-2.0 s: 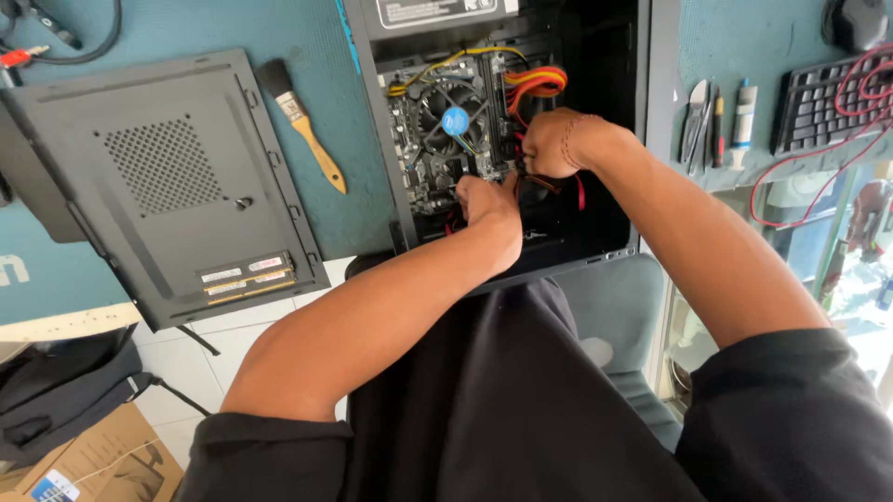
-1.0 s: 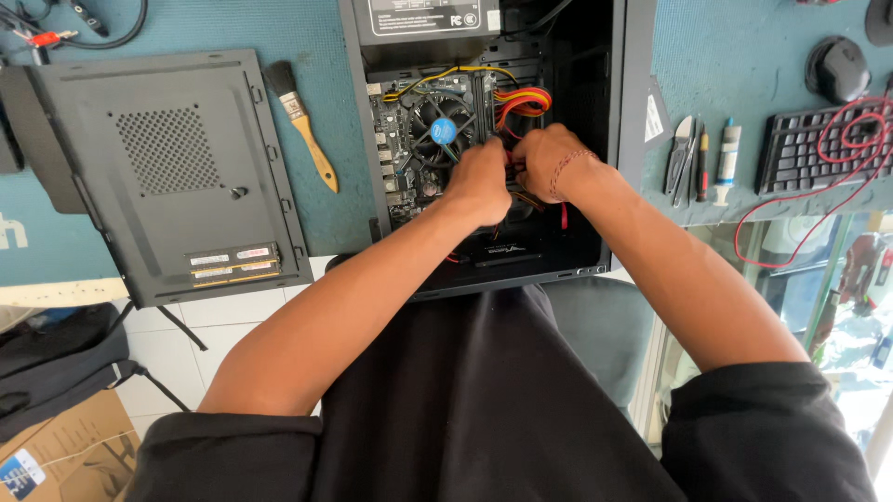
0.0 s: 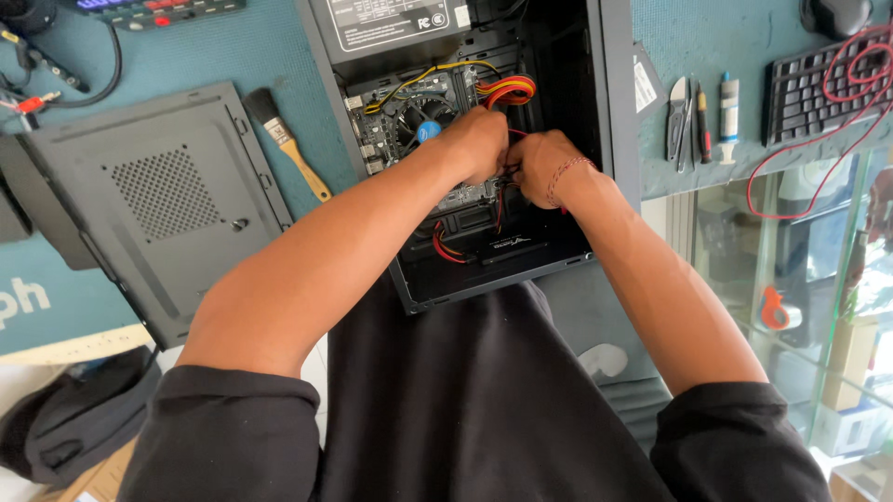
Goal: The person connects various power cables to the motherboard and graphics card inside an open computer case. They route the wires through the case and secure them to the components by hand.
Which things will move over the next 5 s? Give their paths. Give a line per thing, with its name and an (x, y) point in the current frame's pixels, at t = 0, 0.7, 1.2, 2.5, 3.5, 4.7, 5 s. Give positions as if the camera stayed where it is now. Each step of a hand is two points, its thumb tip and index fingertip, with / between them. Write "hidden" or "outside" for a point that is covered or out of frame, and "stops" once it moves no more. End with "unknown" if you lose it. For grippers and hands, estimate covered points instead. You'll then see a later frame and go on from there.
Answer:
right hand: (510, 176)/(505, 169) (513, 169)/(505, 164) (514, 171)/(508, 163) (514, 168)/(510, 157) (514, 166)/(509, 155) (521, 159)/(514, 150) (514, 163)/(513, 147)

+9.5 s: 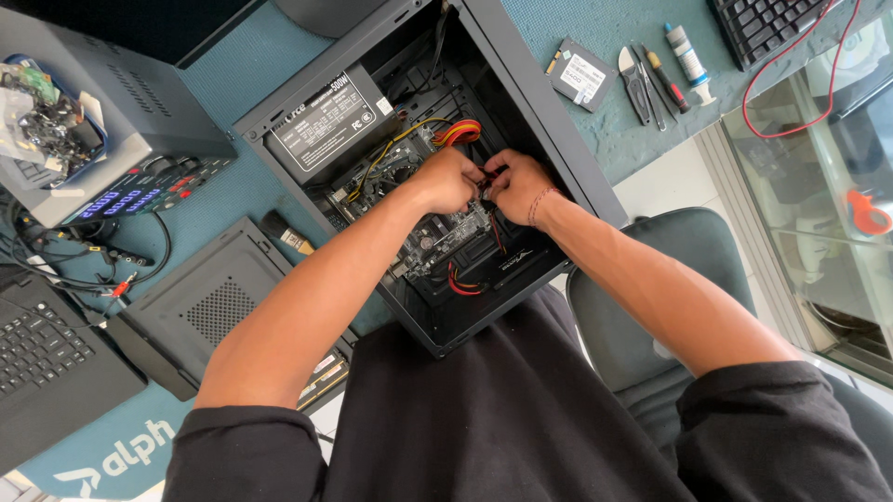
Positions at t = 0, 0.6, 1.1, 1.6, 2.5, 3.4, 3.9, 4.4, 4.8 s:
red SATA data cable: (490, 174) (485, 173) (482, 170) (476, 169) (468, 168) stops
right hand: (491, 192)/(486, 173) (492, 191)/(486, 173) (492, 190)/(487, 172) (489, 188)/(483, 173) (478, 184)/(472, 173) stops

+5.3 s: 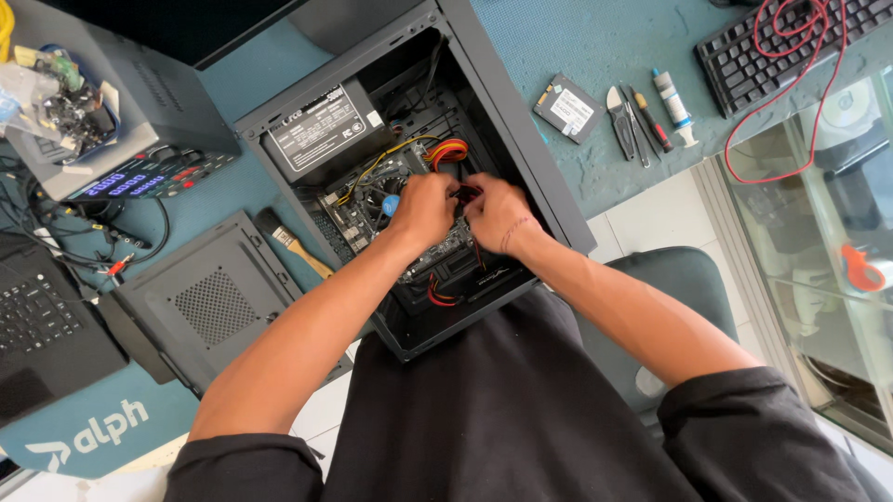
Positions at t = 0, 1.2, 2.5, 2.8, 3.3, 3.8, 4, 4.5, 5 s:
red SATA data cable: (465, 190) (518, 194) (335, 210) (389, 191) (395, 183) hidden hidden hidden hidden
left hand: (454, 199)/(457, 188) (463, 225)/(462, 201) (296, 273)/(278, 244) (396, 253)/(384, 228) (437, 241)/(436, 230) (431, 232)/(426, 244) (429, 239)/(432, 251) (429, 230)/(433, 245) (429, 221)/(429, 246)
right hand: (470, 204)/(467, 182) (535, 247)/(524, 221) (451, 195)/(454, 182) (442, 186)/(447, 174) (439, 188)/(439, 182) (442, 185)/(441, 186) (438, 189)/(444, 187) (438, 189)/(450, 187) (432, 193)/(448, 187)

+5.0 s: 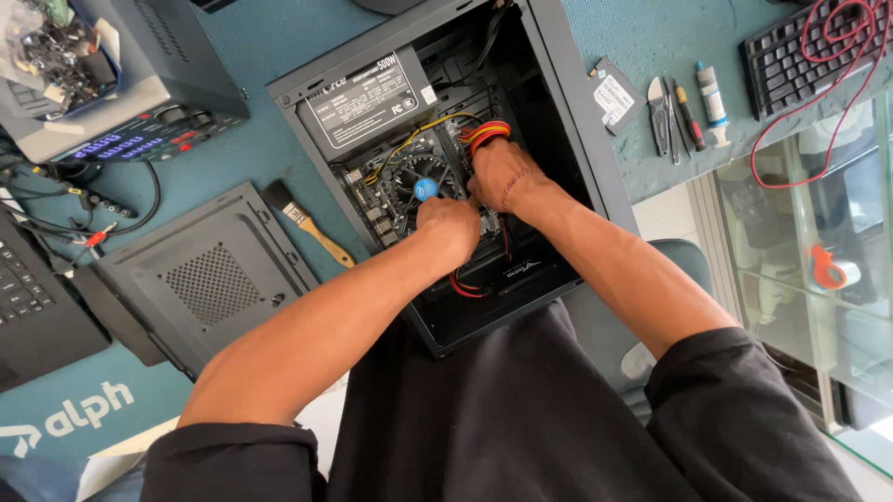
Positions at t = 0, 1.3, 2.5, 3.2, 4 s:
red SATA data cable: hidden (513, 216) (513, 216) (513, 216) (502, 181)
left hand: (466, 210)/(463, 237) (468, 233)/(477, 192) (361, 199)/(370, 197) (390, 180)/(394, 180) (389, 183)/(390, 190)
right hand: (472, 180)/(486, 174) (500, 170)/(507, 169) (463, 126)/(452, 128) (487, 115)/(462, 100) (520, 193)/(513, 184)

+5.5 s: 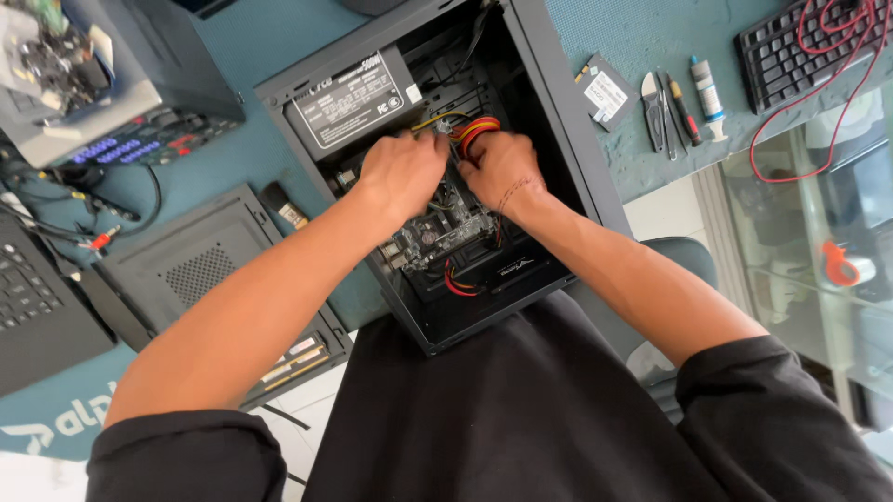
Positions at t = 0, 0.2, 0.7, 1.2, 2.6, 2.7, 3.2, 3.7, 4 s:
red, orange and yellow power cable bundle: (477, 128) (488, 125) (485, 129) (485, 129) (486, 128) (485, 128) (483, 126) (442, 128) (448, 123)
left hand: (431, 169)/(437, 149) (453, 130)/(455, 131) (453, 153)/(461, 144) (454, 138)/(460, 136) (452, 129)/(454, 134) (452, 130)/(453, 134) (445, 135)/(448, 141) (465, 229)/(460, 214) (488, 220)/(489, 187)
right hand: (463, 167)/(468, 155) (463, 162)/(465, 154) (461, 157)/(464, 156) (457, 156)/(469, 157) (467, 160)/(469, 158) (465, 161)/(468, 158) (464, 163)/(471, 161) (451, 138)/(458, 125) (460, 114)/(462, 125)

